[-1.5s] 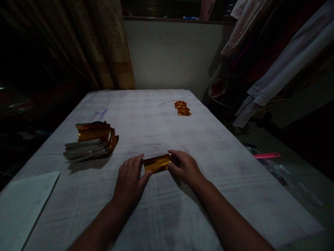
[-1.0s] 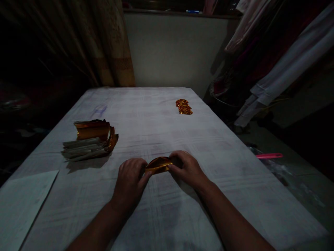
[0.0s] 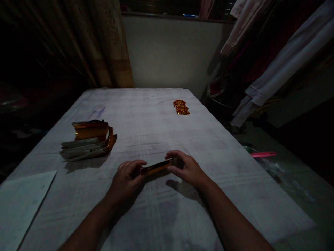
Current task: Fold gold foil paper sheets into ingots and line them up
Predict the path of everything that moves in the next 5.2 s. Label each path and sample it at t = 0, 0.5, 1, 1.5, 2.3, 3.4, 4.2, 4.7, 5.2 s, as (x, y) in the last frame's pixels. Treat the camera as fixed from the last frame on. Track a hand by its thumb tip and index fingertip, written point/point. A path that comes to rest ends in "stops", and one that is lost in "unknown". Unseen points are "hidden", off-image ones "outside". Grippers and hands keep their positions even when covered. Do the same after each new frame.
left hand: (143, 170)/(146, 166) (139, 170)/(145, 167) (149, 190)/(149, 180) (145, 173)/(145, 174) (154, 185)/(155, 171) (153, 185)/(157, 173) (154, 184)/(159, 174) (144, 193)/(147, 180) (140, 190)/(144, 181)
right hand: (168, 167)/(165, 157) (166, 168)/(162, 156) (167, 179)/(159, 174) (163, 166)/(164, 168) (163, 164)/(167, 167) (165, 165)/(164, 162) (166, 166)/(170, 164) (166, 166)/(170, 164) (169, 164)/(170, 164)

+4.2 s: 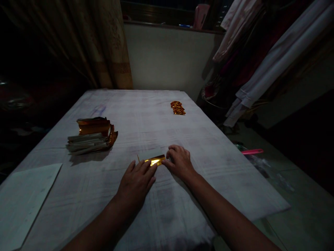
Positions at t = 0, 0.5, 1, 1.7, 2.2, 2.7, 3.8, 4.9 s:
left hand: (153, 175)/(157, 166) (144, 181)/(147, 171) (140, 179)/(144, 172) (142, 169)/(146, 168) (145, 170)/(148, 169) (149, 172)/(148, 163) (148, 173)/(151, 168) (144, 173)/(145, 173)
right hand: (164, 160)/(167, 158) (164, 160)/(167, 158) (166, 158)/(167, 158) (162, 161)/(160, 157) (165, 161)/(162, 157) (165, 160)/(162, 152) (163, 163)/(161, 159) (164, 169)/(158, 166)

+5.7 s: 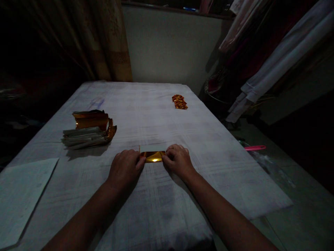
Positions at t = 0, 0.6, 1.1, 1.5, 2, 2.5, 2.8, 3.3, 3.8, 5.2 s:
left hand: (143, 157)/(139, 163) (143, 159)/(137, 163) (142, 159)/(139, 158) (143, 160)/(141, 160) (143, 160)/(141, 161) (146, 160)/(142, 161) (142, 161)/(138, 162) (142, 161)/(140, 157) (149, 175)/(154, 170) (138, 165)/(150, 157)
right hand: (165, 156)/(166, 160) (165, 157)/(167, 160) (165, 156)/(164, 151) (155, 157)/(160, 158) (159, 160)/(163, 157) (167, 160)/(166, 156) (169, 160)/(167, 155) (168, 163)/(161, 158) (162, 168)/(155, 160) (166, 160)/(162, 161)

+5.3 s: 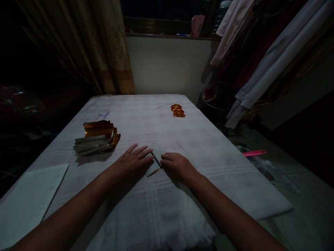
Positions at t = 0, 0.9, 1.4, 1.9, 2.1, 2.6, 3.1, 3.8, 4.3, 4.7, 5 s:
left hand: (142, 164)/(153, 159) (154, 181)/(154, 169) (145, 173)/(149, 172) (145, 167)/(144, 168) (143, 164)/(142, 159) (159, 182)/(162, 169) (163, 190)/(162, 168) (162, 187)/(161, 167) stops
right hand: (164, 165)/(161, 166) (163, 178)/(161, 167) (162, 171)/(161, 165) (167, 164)/(163, 166) (166, 163)/(165, 165) (166, 163)/(163, 163) (166, 163)/(164, 163) (167, 161)/(166, 158) (169, 169)/(164, 164) stops

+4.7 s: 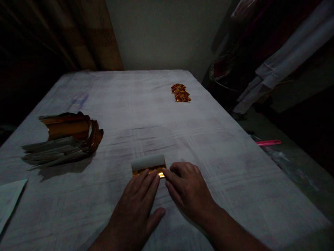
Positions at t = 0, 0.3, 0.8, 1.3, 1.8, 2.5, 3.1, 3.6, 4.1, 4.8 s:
gold foil paper sheet with pale backing: (149, 167) (149, 168) (148, 168) (149, 168) (149, 169) (156, 165) (155, 164) (155, 171) (153, 167) (152, 167)
left hand: (160, 206)/(160, 178) (161, 205)/(161, 179) (161, 205)/(161, 179) (163, 206)/(161, 178) (140, 212)/(142, 184) (148, 192)/(149, 170) (147, 191)/(149, 170) (148, 188)/(149, 186) (144, 186)/(144, 185) (144, 182)/(143, 187)
right hand: (170, 180)/(162, 171) (168, 179)/(161, 170) (161, 183)/(159, 165) (161, 194)/(158, 172) (162, 192)/(160, 171) (164, 189)/(164, 166) (168, 183)/(167, 159) (155, 187)/(148, 181) (155, 180)/(155, 182) (154, 175)/(157, 179)

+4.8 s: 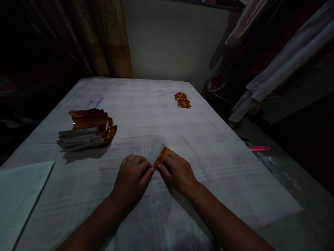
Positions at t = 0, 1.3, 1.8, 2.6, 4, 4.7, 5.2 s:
left hand: (152, 168)/(150, 173) (152, 167)/(149, 173) (151, 179)/(157, 167) (155, 182)/(157, 167) (146, 181)/(152, 168) (146, 177)/(150, 170) (150, 176)/(155, 167)
right hand: (160, 164)/(162, 168) (161, 164)/(164, 167) (161, 163)/(164, 167) (166, 164)/(164, 164) (155, 179)/(153, 168) stops

